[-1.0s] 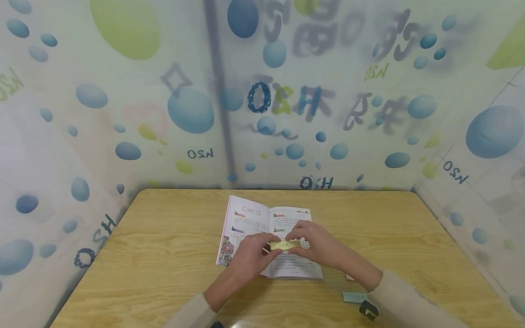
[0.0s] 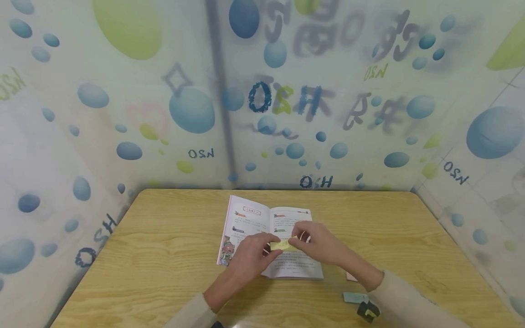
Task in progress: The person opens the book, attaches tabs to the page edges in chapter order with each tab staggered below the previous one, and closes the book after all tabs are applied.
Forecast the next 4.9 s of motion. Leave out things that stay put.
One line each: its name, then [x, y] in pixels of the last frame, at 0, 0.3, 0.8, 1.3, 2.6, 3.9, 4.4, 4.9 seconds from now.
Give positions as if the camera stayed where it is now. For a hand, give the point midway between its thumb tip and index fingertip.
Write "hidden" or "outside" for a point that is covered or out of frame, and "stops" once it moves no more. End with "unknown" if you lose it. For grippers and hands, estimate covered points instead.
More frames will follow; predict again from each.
yellow sticky tab pad: [285, 245] [286, 246] [286, 247] [287, 248] [286, 260] [284, 314] stops
single yellow sticky tab: hidden hidden hidden hidden [301, 218] [313, 225] [309, 232] [305, 234]
left hand: [277, 247] [277, 248] [277, 250] [278, 250] [278, 264] [274, 319] [278, 287] [283, 247]
right hand: [287, 243] [286, 244] [283, 244] [280, 245] [308, 218] [318, 224] [314, 231] [308, 234]

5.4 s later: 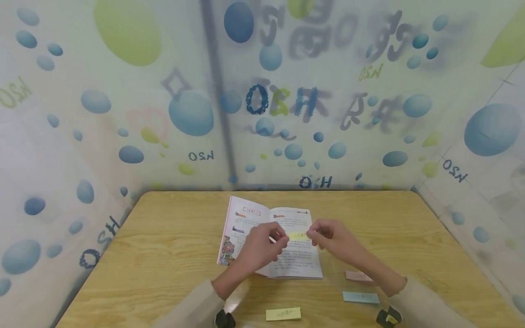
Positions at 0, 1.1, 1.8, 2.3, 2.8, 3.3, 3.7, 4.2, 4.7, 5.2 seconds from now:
single yellow sticky tab: [299, 237] [310, 223] [314, 217] [315, 217] [314, 219] [316, 219] [317, 223] [318, 228] [318, 229] [318, 233]
left hand: [283, 240] [296, 227] [292, 230] [292, 229] [294, 228] [293, 226] [297, 227] [301, 228] [301, 229] [302, 232]
right hand: [304, 236] [314, 223] [319, 216] [319, 216] [317, 218] [321, 219] [322, 222] [322, 227] [323, 229] [321, 232]

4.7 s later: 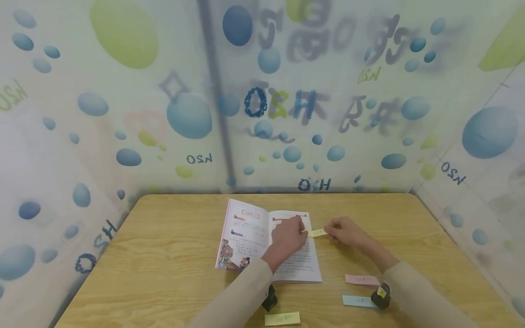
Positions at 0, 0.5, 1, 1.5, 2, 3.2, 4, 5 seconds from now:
left hand: [300, 232] [301, 235] [301, 237] [300, 237] [296, 237] [269, 262] [260, 271] [257, 270]
right hand: [322, 232] [320, 234] [321, 235] [321, 236] [322, 227] [292, 264] [310, 249] [309, 247]

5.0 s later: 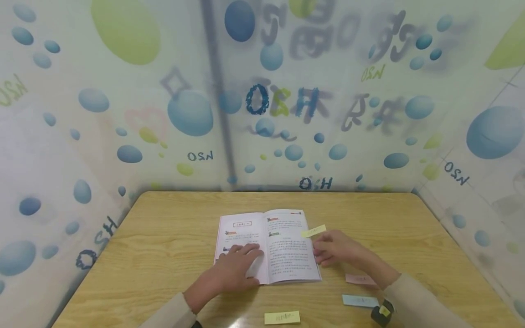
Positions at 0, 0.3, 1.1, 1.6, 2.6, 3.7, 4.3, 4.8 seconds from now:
single yellow sticky tab: [314, 231] [314, 231] [312, 225] [311, 224] [287, 213] [304, 224] [311, 223] [302, 219]
left hand: [257, 269] [257, 269] [259, 265] [258, 267] [235, 267] [236, 268] [236, 268] [242, 266]
right hand: [309, 247] [308, 245] [309, 241] [308, 237] [289, 221] [301, 225] [305, 231] [300, 227]

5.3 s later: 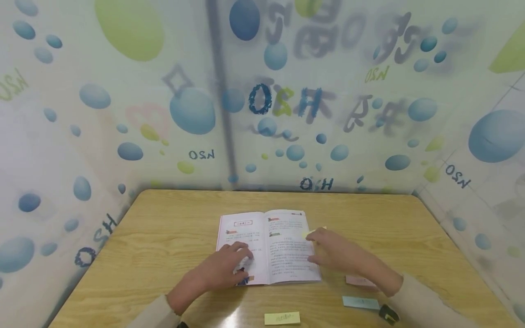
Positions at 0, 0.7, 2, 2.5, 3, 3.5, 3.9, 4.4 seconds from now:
single yellow sticky tab: [314, 232] [314, 232] [292, 214] [283, 209] [287, 208] [251, 213] [215, 234] [216, 232]
left hand: [246, 269] [246, 270] [247, 270] [265, 253] [269, 237] [256, 234] [256, 260] [252, 275]
right hand: [303, 251] [294, 270] [299, 232] [289, 229] [292, 229] [297, 235] [296, 266] [296, 271]

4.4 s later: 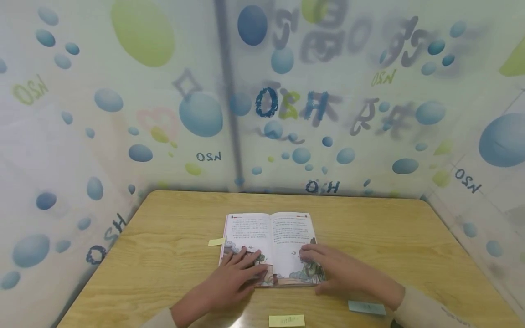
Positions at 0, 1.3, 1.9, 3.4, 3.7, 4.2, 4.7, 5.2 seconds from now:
open illustrated book: [271, 249] [271, 245] [271, 241] [272, 242] [272, 242] [272, 241] stops
left hand: [257, 276] [277, 255] [271, 243] [252, 269] [244, 272] [252, 268] [273, 251] [265, 234]
right hand: [301, 274] [303, 247] [301, 242] [303, 268] [304, 268] [310, 249] [302, 232] [302, 242]

